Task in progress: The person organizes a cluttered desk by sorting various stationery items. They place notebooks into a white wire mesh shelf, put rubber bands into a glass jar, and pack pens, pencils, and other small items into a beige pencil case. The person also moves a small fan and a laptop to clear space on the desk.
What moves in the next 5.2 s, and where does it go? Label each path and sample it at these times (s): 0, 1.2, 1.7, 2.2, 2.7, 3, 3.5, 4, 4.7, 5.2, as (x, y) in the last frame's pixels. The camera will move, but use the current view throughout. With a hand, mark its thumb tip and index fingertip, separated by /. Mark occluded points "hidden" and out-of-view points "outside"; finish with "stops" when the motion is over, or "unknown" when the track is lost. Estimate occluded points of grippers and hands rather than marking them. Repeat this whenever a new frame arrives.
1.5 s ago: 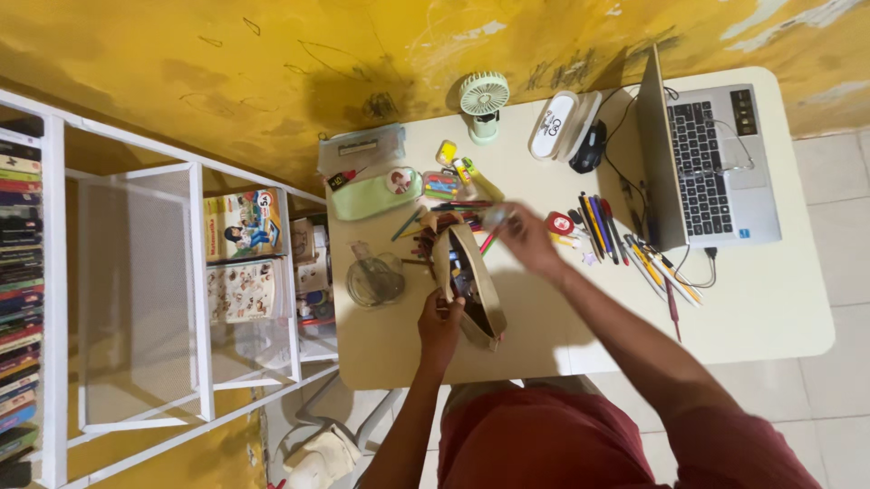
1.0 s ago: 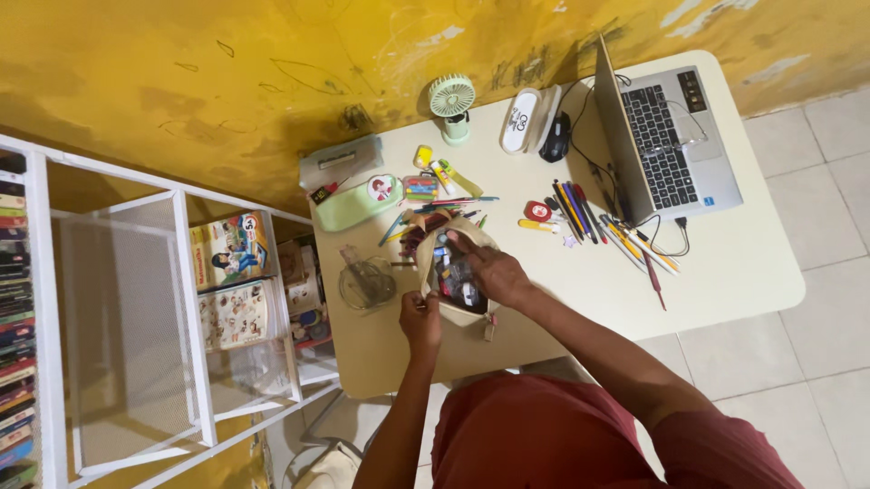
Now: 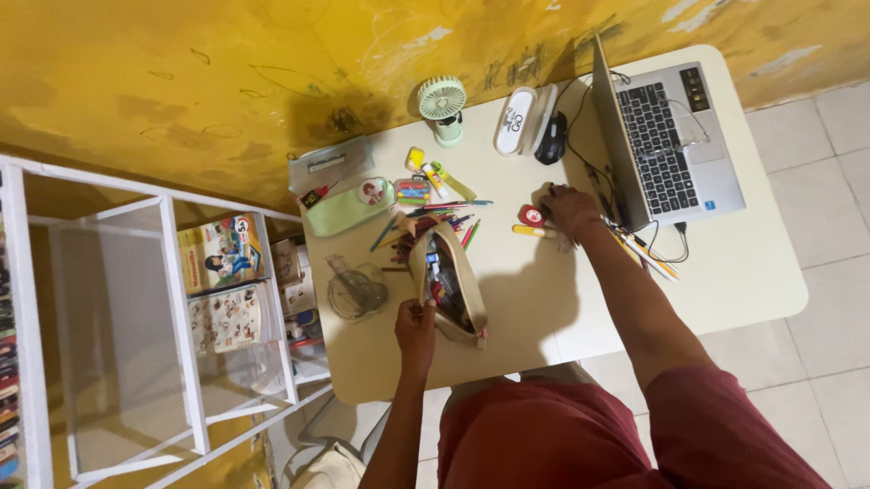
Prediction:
red correction tape: (531, 215) (531, 215) (531, 215) (531, 215) (531, 215) (491, 234) (437, 266) stops
small pale purple eraser: (563, 246) (563, 246) (563, 246) (563, 246) (563, 246) (563, 246) (563, 246) (563, 246) (545, 251) (532, 256)
right hand: (548, 212)/(547, 204) (519, 278)/(518, 269) (565, 251)/(570, 244) (551, 232)/(552, 212) (543, 231)/(549, 212) (506, 261)/(501, 261) (444, 279)/(449, 283) (496, 270)/(494, 264) (562, 247)/(564, 244) (533, 259)/(528, 252)

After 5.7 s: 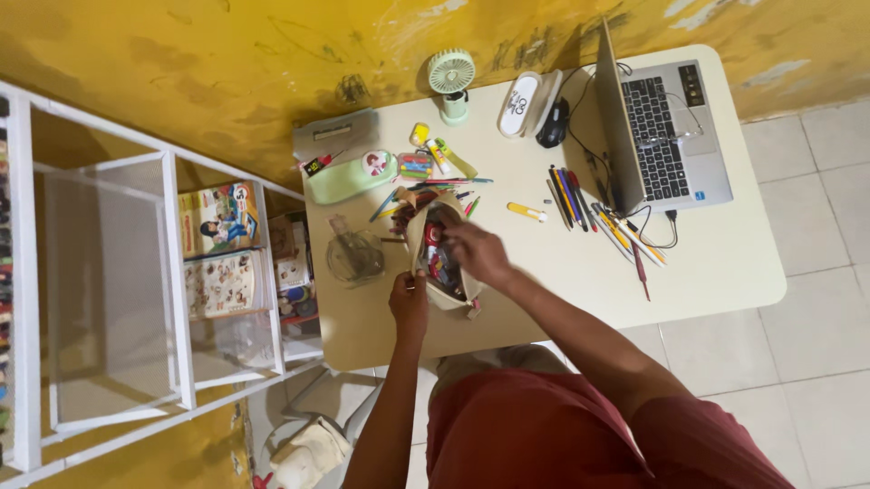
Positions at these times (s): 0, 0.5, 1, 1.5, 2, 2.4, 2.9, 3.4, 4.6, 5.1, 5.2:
beige pencil case: (443, 254) (441, 253) (441, 255) (439, 252) (446, 253) (523, 236) (531, 239) (518, 237) stops
yellow highlighter: (526, 211) (516, 208) (523, 206) (432, 241) (516, 221) (516, 221) (516, 221) hidden hidden hidden hidden
yellow and white glue stick: (438, 155) (438, 155) (438, 155) (438, 155) (438, 155) (438, 155) (438, 155) (438, 155) (474, 165) (527, 227) (518, 225)
left hand: (422, 272)/(420, 277) (421, 275)/(418, 281) (425, 272)/(418, 277) (426, 270)/(421, 284) (426, 267)/(423, 275) (496, 247)/(488, 253) (495, 250)/(485, 240) (505, 249)/(496, 263) (488, 248)/(493, 259) (482, 243)/(481, 257) (483, 242)/(480, 259)
right hand: (455, 243)/(447, 232) (532, 215)/(531, 203) (524, 219)/(523, 216) (441, 255)/(444, 241) (483, 237)/(477, 217) (575, 229)/(573, 205) (580, 229)/(580, 209) (521, 194)/(521, 183) (476, 191)/(475, 190) (530, 250)/(534, 240) (529, 250)/(533, 236)

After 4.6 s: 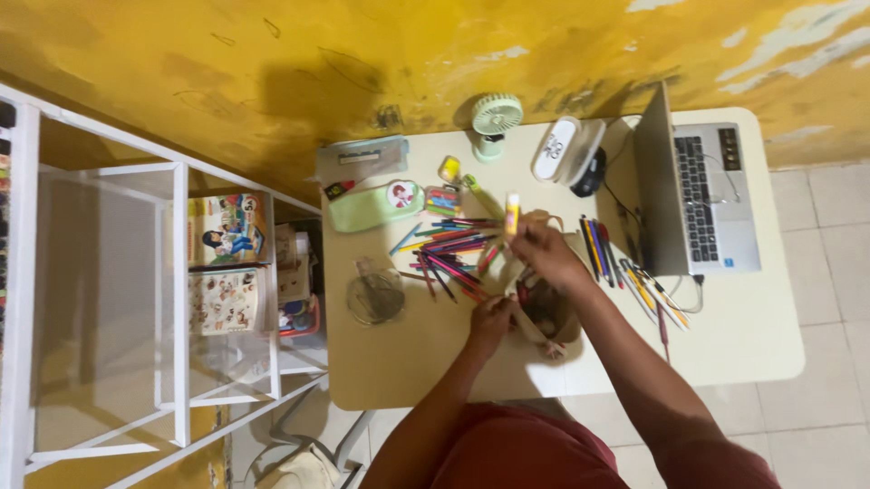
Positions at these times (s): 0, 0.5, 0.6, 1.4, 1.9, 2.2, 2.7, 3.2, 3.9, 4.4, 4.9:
yellow and white glue stick: (511, 216) (562, 286) (552, 284) hidden hidden hidden hidden hidden hidden hidden hidden
yellow keychain with strap: (455, 173) (455, 173) (455, 173) (455, 173) (455, 173) (455, 173) (455, 173) (455, 173) (463, 165) (563, 210) (574, 266)
right hand: (511, 242)/(508, 240) (558, 308)/(562, 295) (557, 307)/(561, 292) (469, 191)/(446, 176) (462, 195)/(459, 185) (535, 268)/(535, 253) (557, 278)/(560, 259) (480, 205)/(479, 188) (468, 178)/(456, 167) (563, 236)/(573, 210) (573, 288)/(579, 265)

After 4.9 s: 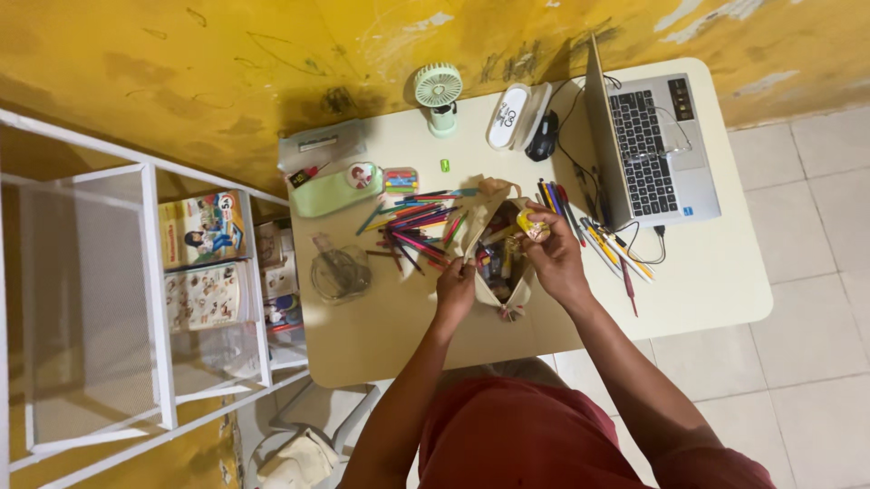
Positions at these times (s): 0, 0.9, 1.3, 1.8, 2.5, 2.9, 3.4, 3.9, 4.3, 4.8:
beige pencil case: (500, 253) (503, 254) (510, 257) (511, 263) (512, 257) (509, 252) (524, 259) (515, 258) (520, 258) (512, 255)
small green sharpener: (444, 164) (444, 164) (444, 164) (451, 150) (485, 199) (514, 234) hidden hidden hidden hidden
light blue pen: (465, 192) (465, 192) (465, 192) (465, 192) (465, 192) (465, 192) (471, 188) (479, 182) (486, 176) hidden
left hand: (472, 261)/(473, 269) (475, 263)/(479, 268) (484, 263)/(484, 267) (497, 269)/(489, 261) (483, 263)/(487, 263) (481, 260)/(486, 266) (513, 272)/(504, 275) (505, 270)/(497, 276) (502, 270)/(496, 270) (492, 284)/(484, 281)
right hand: (527, 242)/(528, 218) (512, 254)/(504, 234) (508, 228)/(508, 212) (463, 181)/(453, 164) (496, 217)/(493, 192) (525, 246)/(526, 222) (479, 188)/(478, 187) (470, 181)/(476, 177) (494, 177)/(492, 171) (519, 252)/(519, 236)

